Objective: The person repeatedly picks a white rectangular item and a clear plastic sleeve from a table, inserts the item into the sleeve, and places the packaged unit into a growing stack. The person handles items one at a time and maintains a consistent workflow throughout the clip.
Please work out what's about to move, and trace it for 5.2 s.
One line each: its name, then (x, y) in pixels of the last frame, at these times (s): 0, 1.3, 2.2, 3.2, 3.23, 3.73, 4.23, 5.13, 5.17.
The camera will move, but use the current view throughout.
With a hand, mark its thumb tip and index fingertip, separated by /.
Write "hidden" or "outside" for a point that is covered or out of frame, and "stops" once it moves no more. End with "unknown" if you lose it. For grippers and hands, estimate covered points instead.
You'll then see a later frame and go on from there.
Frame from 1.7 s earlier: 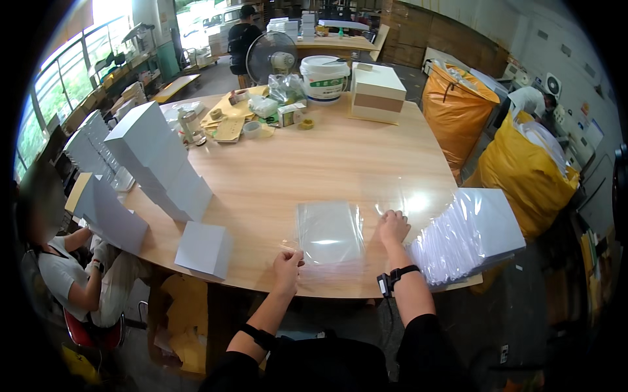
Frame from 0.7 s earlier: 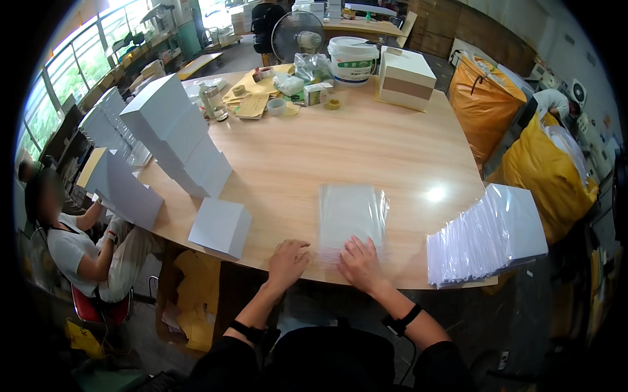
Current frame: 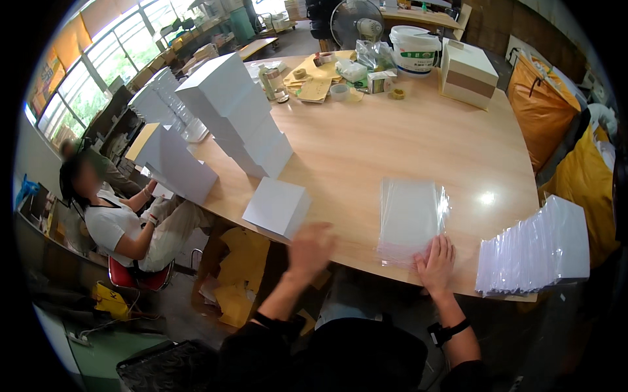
white square paper stack: (274, 205) (274, 200) (273, 197) (275, 199) (276, 200) (274, 197) (277, 193) (338, 242) (332, 241)
left hand: (334, 240)/(327, 223) (269, 224)/(261, 215) (266, 218)/(262, 213) (273, 226)/(265, 217) (273, 226)/(265, 217) (269, 225)/(263, 215) (278, 226)/(263, 207) (327, 252)/(323, 234) (325, 252)/(321, 234)
right hand: (417, 256)/(437, 238) (337, 253)/(339, 253) (284, 207)/(281, 211) (281, 222)/(276, 217) (281, 222)/(277, 217) (286, 214)/(296, 210) (282, 200)/(285, 194) (350, 254)/(356, 239) (350, 254)/(355, 239)

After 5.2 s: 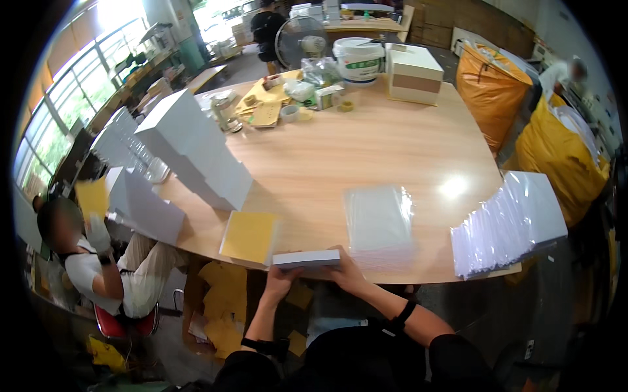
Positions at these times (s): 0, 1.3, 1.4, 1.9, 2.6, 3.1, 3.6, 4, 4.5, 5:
white square paper stack: (306, 259) (399, 296) (399, 296) (401, 296) (406, 300) (407, 298) (394, 302) (398, 280) (389, 279) (398, 269)
left hand: (302, 271)/(295, 254) (370, 260)/(372, 252) (368, 261)/(368, 254) (379, 257)/(376, 251) (374, 256)/(372, 253) (377, 261)/(377, 257) (379, 256)/(377, 251) (369, 256)/(364, 248) (357, 259)/(358, 259) (367, 273)/(370, 262)
right hand: (326, 268)/(328, 253) (418, 299)/(412, 294) (418, 300)/(412, 295) (421, 299)/(413, 297) (426, 303)/(418, 298) (428, 300)/(421, 294) (416, 301)/(409, 296) (413, 290)/(409, 289) (407, 285)/(401, 283) (411, 285)/(407, 280)

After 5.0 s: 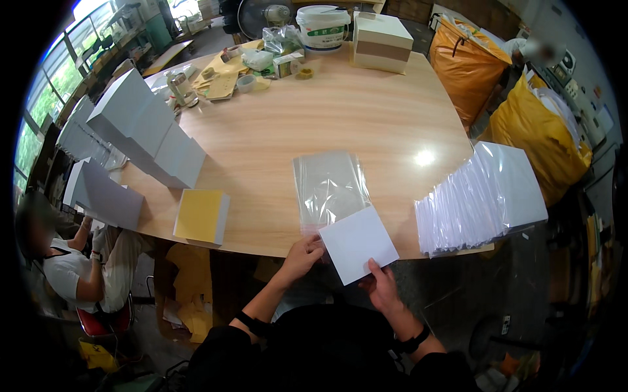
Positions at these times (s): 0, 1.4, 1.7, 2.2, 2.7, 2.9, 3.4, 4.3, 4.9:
white square paper stack: (358, 244) (339, 243) (331, 238) (319, 234) (318, 230) (321, 231) (325, 232) stops
clear plastic sleeve: (332, 194) (335, 203) (329, 218) (322, 215) (320, 222) (321, 231) (324, 236) (327, 238) (326, 242)
left hand: (324, 248)/(327, 236) (326, 270)/(332, 268) (318, 271)/(323, 273) (294, 261)/(298, 271) (287, 255)/(291, 267) (283, 258)/(278, 260) (346, 286)/(346, 281) (353, 291)/(351, 286) (221, 274)/(220, 263)
right hand: (372, 261)/(369, 256) (352, 268)/(335, 270) (355, 271)/(350, 279) (341, 265)/(337, 271) (345, 257)/(337, 268) (340, 268)/(333, 276) (357, 282)/(344, 285) (354, 262)/(345, 269) (363, 272)/(362, 266)

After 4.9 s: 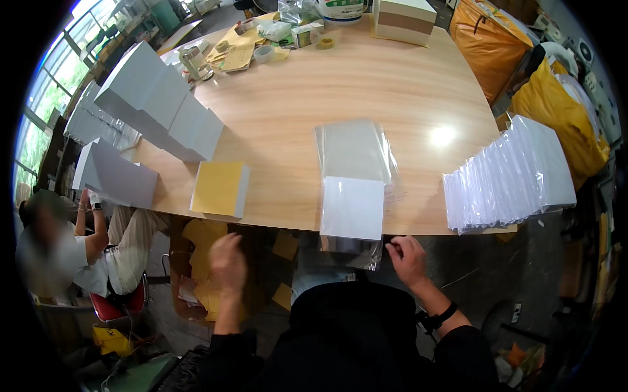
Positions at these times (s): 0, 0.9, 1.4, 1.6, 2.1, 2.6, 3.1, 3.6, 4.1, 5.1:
white square paper stack: (353, 208) (352, 222) (349, 220) (352, 223) (538, 153) (542, 157) (550, 161) stops
clear plastic sleeve: (352, 215) (352, 222) (349, 220) (352, 223) (537, 153) (542, 156) (550, 161) stops
yellow paper sheet: (217, 188) (217, 188) (217, 188) (217, 188) (217, 188) (217, 188) (217, 188) (219, 184) (177, 201) hidden
left hand: (239, 249)/(239, 237) (314, 238)/(320, 242) (315, 225)/(326, 239) (319, 231)/(322, 243) (496, 180)/(477, 209) (544, 171)/(512, 211) (338, 183)/(338, 186) (236, 212)/(215, 199) (172, 226)/(176, 227) (225, 216)/(220, 192)
right hand: (389, 248)/(389, 241) (386, 235)/(378, 243) (385, 231)/(366, 243) (384, 235)/(369, 248) (577, 207)/(576, 196) (578, 193)/(565, 179) (545, 244)/(540, 236) (432, 237)/(434, 246) (396, 232)/(400, 239) (399, 236)/(404, 242)

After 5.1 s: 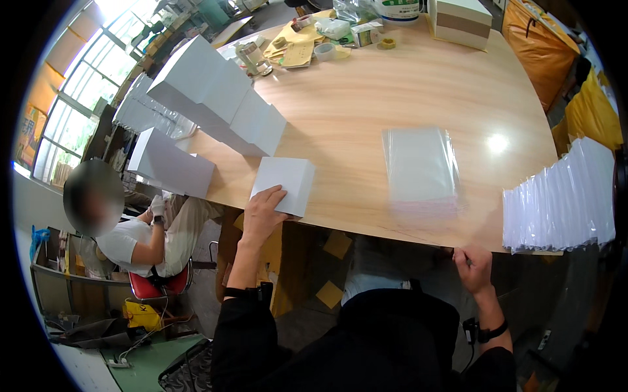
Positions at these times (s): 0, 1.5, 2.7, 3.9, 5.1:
white square paper stack: (281, 184) (333, 194) (442, 230) (471, 223) (432, 259)
left hand: (286, 214)/(283, 191) (264, 210)/(286, 200) (281, 263)/(283, 266) (458, 220)/(464, 209) (403, 216)/(405, 208)
right hand: (457, 249)/(460, 257) (353, 197)/(341, 188) (462, 242)/(456, 225) (475, 236)/(489, 221) (455, 267)/(448, 260)

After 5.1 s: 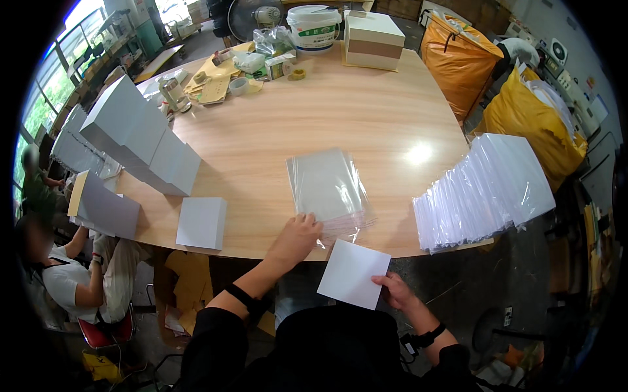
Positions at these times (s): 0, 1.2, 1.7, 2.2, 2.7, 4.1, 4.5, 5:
white square paper stack: (354, 273) (346, 254) (349, 249) (348, 245) (341, 250) (332, 242) (326, 258) (327, 245)
clear plastic sleeve: (327, 193) (326, 192) (324, 193) (324, 195) (322, 198) (327, 202) (328, 212) (328, 214)
left hand: (314, 238)/(314, 230) (303, 230)/(294, 221) (305, 239)/(308, 239) (305, 239)/(301, 234) (311, 228)/(318, 222) (320, 262)/(326, 256) (308, 272)/(314, 273) (309, 269)/(316, 269)
right hand: (375, 277)/(368, 272) (364, 266)/(353, 264) (363, 264)/(356, 259) (361, 263)/(356, 255) (354, 269)/(342, 266) (344, 264)/(331, 270) (356, 274)/(356, 276) (351, 276)/(351, 281)

